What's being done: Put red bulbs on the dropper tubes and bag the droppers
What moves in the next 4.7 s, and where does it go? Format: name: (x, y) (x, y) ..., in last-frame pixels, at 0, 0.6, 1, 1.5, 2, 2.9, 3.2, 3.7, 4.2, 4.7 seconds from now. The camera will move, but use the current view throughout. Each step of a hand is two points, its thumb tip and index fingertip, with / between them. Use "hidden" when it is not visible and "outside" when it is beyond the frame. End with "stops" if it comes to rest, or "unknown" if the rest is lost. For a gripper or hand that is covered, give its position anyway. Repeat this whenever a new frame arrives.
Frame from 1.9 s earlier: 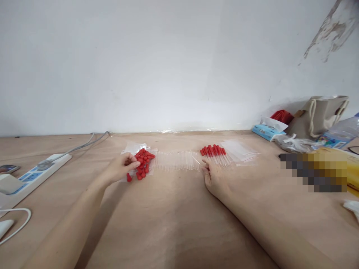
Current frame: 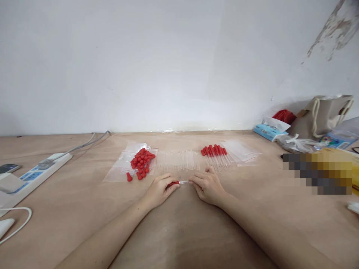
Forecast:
red rubber bulb: (174, 183) (176, 186) (199, 149) (203, 152) stops
clear dropper tube: (186, 182) (185, 186) (205, 157) hidden hidden (207, 161) stops
red rubber bulb: (129, 177) (129, 177) (128, 175) (126, 173) (143, 173) (175, 173) (175, 174) (176, 177) stops
left hand: (179, 184)/(180, 186) (179, 187)/(183, 186) (159, 169)/(153, 169) (138, 179)/(128, 176) unknown
right hand: (193, 182)/(191, 184) (190, 184)/(191, 189) (205, 158)/(206, 165) (208, 155)/(210, 157) (199, 160)/(202, 165) (195, 176)/(189, 172) (194, 176)/(188, 173) (195, 176)/(187, 176) (193, 179)/(187, 179) (188, 178)/(187, 179)

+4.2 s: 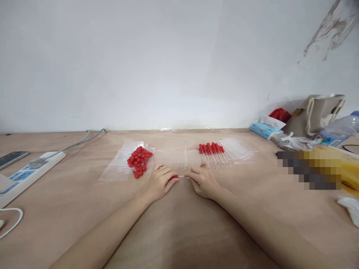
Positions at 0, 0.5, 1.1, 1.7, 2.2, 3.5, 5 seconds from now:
red rubber bulb: (174, 176) (175, 176) (205, 149) hidden hidden hidden hidden
clear dropper tube: (184, 176) (183, 176) (209, 156) hidden hidden hidden hidden
clear dropper tube: hidden hidden hidden hidden (199, 151) (188, 177) (184, 176)
left hand: (178, 178)/(178, 178) (178, 177)/(180, 176) (173, 175)/(172, 166) (165, 169)/(161, 165) (146, 166)/(141, 167) (179, 178)/(182, 179) (176, 178)/(177, 175)
right hand: (190, 177)/(185, 177) (186, 176)/(185, 177) (209, 152)/(209, 152) (200, 157)/(201, 161) (202, 155)/(203, 158) (193, 178)/(186, 175) (193, 178)/(187, 177)

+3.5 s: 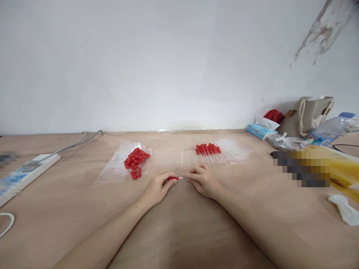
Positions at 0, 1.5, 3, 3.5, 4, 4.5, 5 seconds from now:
red rubber bulb: (173, 178) (171, 177) (197, 151) stops
clear dropper tube: (185, 178) (181, 177) hidden hidden (201, 159) stops
red rubber bulb: hidden hidden hidden (132, 172) (161, 175) (170, 177) (171, 178)
clear dropper tube: hidden hidden hidden (193, 155) (187, 167) (184, 176) (182, 178)
left hand: (176, 179)/(179, 180) (173, 179)/(174, 176) (145, 173)/(138, 173) (136, 178)/(132, 180) (156, 178)/(162, 179) (173, 178)/(173, 177) (174, 179)/(176, 179)
right hand: (190, 178)/(183, 176) (190, 178)/(184, 177) (196, 161)/(197, 163) (197, 159)/(198, 162) (195, 172)/(190, 169) (190, 177)/(189, 178) (187, 181)/(185, 181)

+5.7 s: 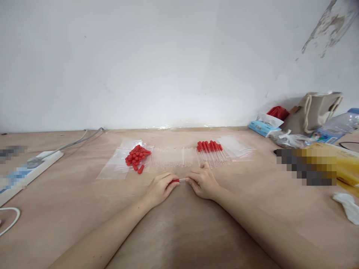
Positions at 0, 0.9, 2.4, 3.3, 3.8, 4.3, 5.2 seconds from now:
red rubber bulb: (176, 180) (196, 145) (193, 148) stops
clear dropper tube: (185, 180) (200, 153) hidden (196, 157) stops
red rubber bulb: hidden hidden (169, 173) (168, 172) (173, 178) (173, 181) (183, 160)
clear dropper tube: hidden hidden (197, 149) (180, 172) (183, 177) (183, 179) (192, 168)
left hand: (178, 182)/(180, 182) (145, 168)/(140, 166) (173, 174)/(173, 174) (172, 174)/(174, 173) (175, 180)/(178, 180) (177, 183)/(179, 183) (172, 175)/(173, 170)
right hand: (188, 178)/(188, 182) (201, 153)/(200, 156) (201, 154)/(202, 157) (187, 177)/(181, 174) (190, 175)/(183, 176) (189, 178)/(183, 179) (194, 170)/(193, 172)

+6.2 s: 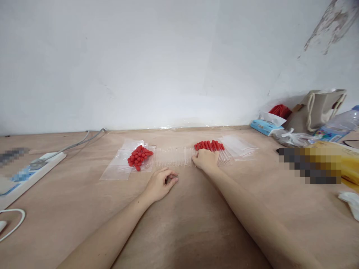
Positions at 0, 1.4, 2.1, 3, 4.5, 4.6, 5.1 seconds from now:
red rubber bulb: hidden (160, 165) (169, 171) (176, 180) (194, 147) stops
clear dropper tube: hidden (192, 162) (181, 171) (185, 179) (198, 153) (199, 153) hidden
left hand: (176, 179)/(178, 177) (162, 168)/(161, 172) (174, 172)/(175, 172) (178, 181)/(180, 182) (174, 176)/(175, 174) stops
right hand: (196, 156)/(199, 159) (198, 165)/(193, 162) (189, 174)/(186, 173) (190, 178)/(189, 180) (197, 157)/(199, 159) stops

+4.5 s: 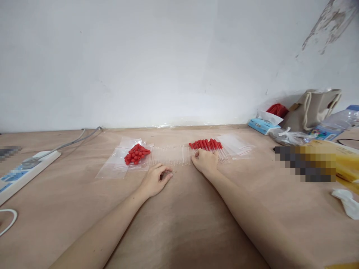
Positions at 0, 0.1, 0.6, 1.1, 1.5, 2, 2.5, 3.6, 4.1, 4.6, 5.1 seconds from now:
red rubber bulb: hidden hidden hidden hidden hidden (145, 150) (157, 164) (169, 178) (171, 181) (172, 172) (194, 143)
clear dropper tube: hidden hidden hidden (191, 147) (189, 150) (190, 147) (187, 163) (179, 177) (181, 181) (184, 175) (198, 151)
left hand: (172, 174)/(172, 173) (172, 174)/(173, 172) (172, 174)/(173, 172) (160, 162)/(158, 164) (147, 149)/(145, 148) (149, 150)/(148, 148) (157, 168)/(160, 161) (172, 179)/(174, 179) (175, 184)/(176, 184) (169, 176)/(168, 164) (159, 170)/(159, 169)
right hand: (195, 155)/(197, 157) (195, 155)/(197, 156) (194, 156)/(196, 158) (195, 153)/(196, 154) (192, 153)/(190, 149) (195, 153)/(192, 152) (193, 168)/(187, 165) (188, 176)/(182, 176) (188, 179)/(185, 181) (188, 175)/(190, 178) (197, 150)/(201, 156)

